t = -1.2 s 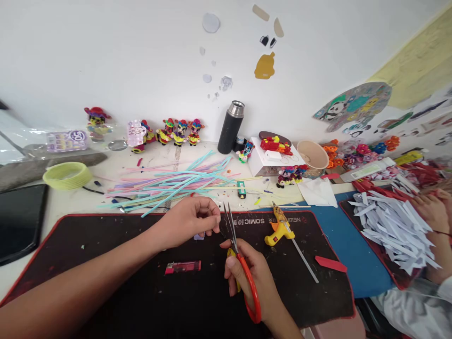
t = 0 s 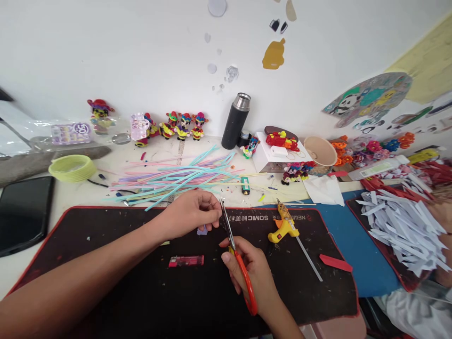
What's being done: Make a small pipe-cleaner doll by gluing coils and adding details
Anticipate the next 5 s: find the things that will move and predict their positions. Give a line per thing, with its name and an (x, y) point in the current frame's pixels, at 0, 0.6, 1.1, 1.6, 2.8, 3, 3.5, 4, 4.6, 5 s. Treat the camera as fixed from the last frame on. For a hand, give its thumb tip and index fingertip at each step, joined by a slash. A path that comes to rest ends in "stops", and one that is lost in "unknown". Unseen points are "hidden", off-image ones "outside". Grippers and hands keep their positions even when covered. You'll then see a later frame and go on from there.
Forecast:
right hand: (219, 252)/(219, 250) (219, 253)/(219, 251) (237, 275)/(222, 249) (226, 256)/(220, 255) (219, 254)/(222, 261) (218, 252)/(222, 260) (219, 251)/(226, 265) (222, 250)/(230, 266) (222, 252)/(228, 269) (222, 253)/(227, 270)

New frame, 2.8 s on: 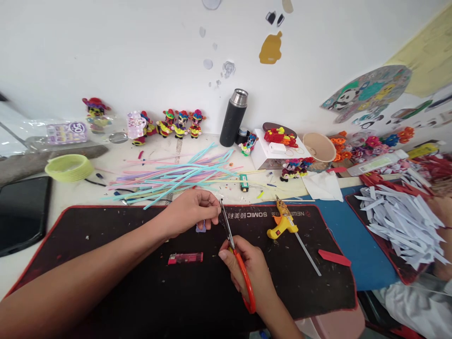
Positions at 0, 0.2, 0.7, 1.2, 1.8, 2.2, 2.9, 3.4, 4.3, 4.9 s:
scissors with red and yellow handles: (235, 252) (235, 252) (234, 253) (233, 254) (233, 257) (233, 258) (234, 260) stops
right hand: (217, 250)/(221, 258) (216, 249)/(221, 257) (218, 247)/(225, 261) (221, 247)/(229, 263) (221, 249)/(227, 265) (221, 250)/(226, 266) (217, 254)/(218, 261) (221, 263)/(216, 255) (223, 266)/(217, 252) (222, 263)/(217, 256)

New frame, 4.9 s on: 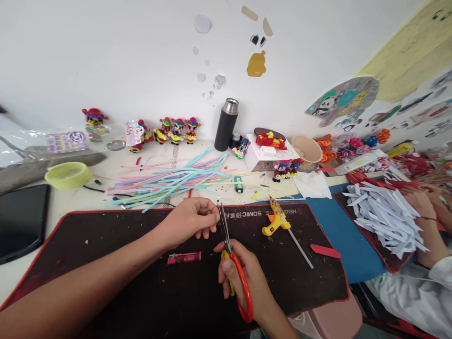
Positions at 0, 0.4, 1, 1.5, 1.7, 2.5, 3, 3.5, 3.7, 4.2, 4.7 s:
scissors with red and yellow handles: (232, 257) (232, 256) (233, 256) (241, 252) (238, 247) (232, 269) stops
black pipe cleaner: (222, 225) (222, 226) (224, 225) (223, 226) (220, 226) (212, 226) hidden hidden hidden hidden hidden
left hand: (220, 219)/(217, 219) (221, 219)/(217, 219) (223, 219)/(219, 219) (220, 217)/(213, 218) (216, 217)/(209, 218) (210, 229)/(202, 229) (205, 225)/(196, 226) (207, 215)/(203, 222) (198, 205)/(208, 206) (178, 194)/(214, 196) (177, 193)/(211, 191)
right hand: (219, 257)/(215, 253) (219, 255)/(215, 257) (217, 249)/(220, 263) (227, 250)/(226, 254) (230, 254)/(232, 243) (222, 240)/(218, 240) (202, 221)/(197, 220) (207, 218)/(205, 219) (207, 224)/(205, 226) (200, 234)/(195, 235) (205, 227)/(197, 227)

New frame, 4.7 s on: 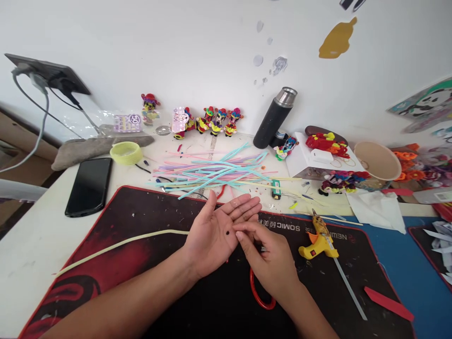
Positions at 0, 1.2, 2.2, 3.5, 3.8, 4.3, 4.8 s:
tiny black pipe-cleaner piece: (227, 232) (213, 218) (214, 218) (214, 218) (213, 217) (214, 220) (216, 224)
tiny black pipe-cleaner piece: hidden (250, 202) hidden hidden hidden hidden (218, 231)
left hand: (215, 188)/(249, 193) (200, 179)/(227, 180) (204, 181)/(230, 182) (203, 183)/(230, 184) (204, 182)/(228, 184) (205, 183)/(237, 189) (205, 183)/(235, 189)
right hand: (240, 233)/(231, 229) (256, 202)/(253, 202) (253, 201)/(253, 204) (251, 203)/(250, 203) (250, 206)/(251, 212) (216, 234)/(216, 240) (223, 234)/(219, 235)

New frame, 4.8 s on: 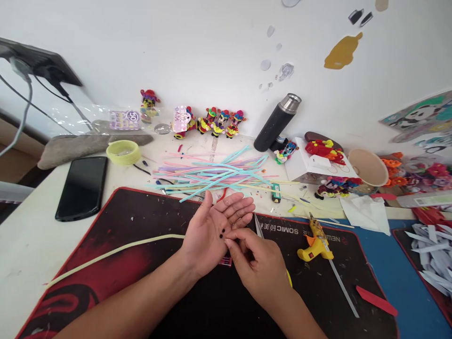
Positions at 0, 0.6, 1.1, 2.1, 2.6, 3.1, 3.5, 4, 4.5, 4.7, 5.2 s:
tiny black pipe-cleaner piece: (223, 231) (224, 231) (225, 231) (224, 231) (224, 231) (224, 232) (225, 232) (226, 233) (227, 235) (227, 242) hidden
tiny black pipe-cleaner piece: (220, 235) (221, 235) (223, 237) (221, 234) (221, 234) (221, 235) (222, 235) (229, 234) (237, 233) (239, 233) (244, 222)
left hand: (210, 188)/(242, 195) (211, 187)/(243, 196) (213, 187)/(244, 197) (212, 188)/(242, 197) (211, 188)/(242, 197) (212, 188)/(243, 198) (213, 188)/(245, 198) (218, 191)/(248, 204) (224, 193)/(249, 206) (243, 204)/(251, 218) (261, 223)/(247, 233)
right hand: (230, 240)/(225, 241) (228, 249)/(219, 244) (232, 244)/(223, 236) (231, 248)/(220, 241) (232, 249)/(223, 242) (232, 246)/(224, 234) (233, 244)/(225, 239) (228, 241)/(222, 240) (234, 240)/(231, 243) (246, 233)/(243, 239) (254, 224)/(249, 229)

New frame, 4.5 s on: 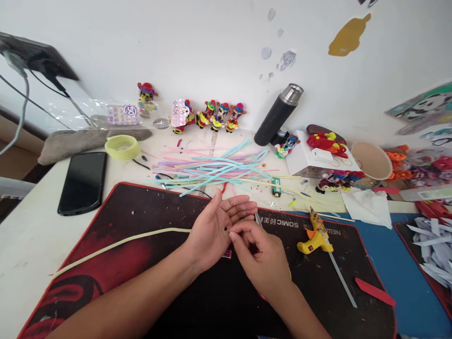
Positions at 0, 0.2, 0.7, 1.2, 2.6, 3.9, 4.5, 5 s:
tiny black pipe-cleaner piece: (238, 227) (241, 227) (250, 217) (248, 199) (265, 193) stops
left hand: (222, 187)/(247, 200) (241, 198)/(250, 212) (259, 216)/(246, 226) (257, 196)/(244, 208) (272, 191)/(256, 197) (271, 191)/(256, 197) (268, 190)/(253, 195) (267, 189)/(253, 195)
right hand: (233, 233)/(230, 236) (244, 226)/(241, 232) (252, 217)/(248, 222) (250, 199)/(247, 202) (270, 190)/(263, 191) stops

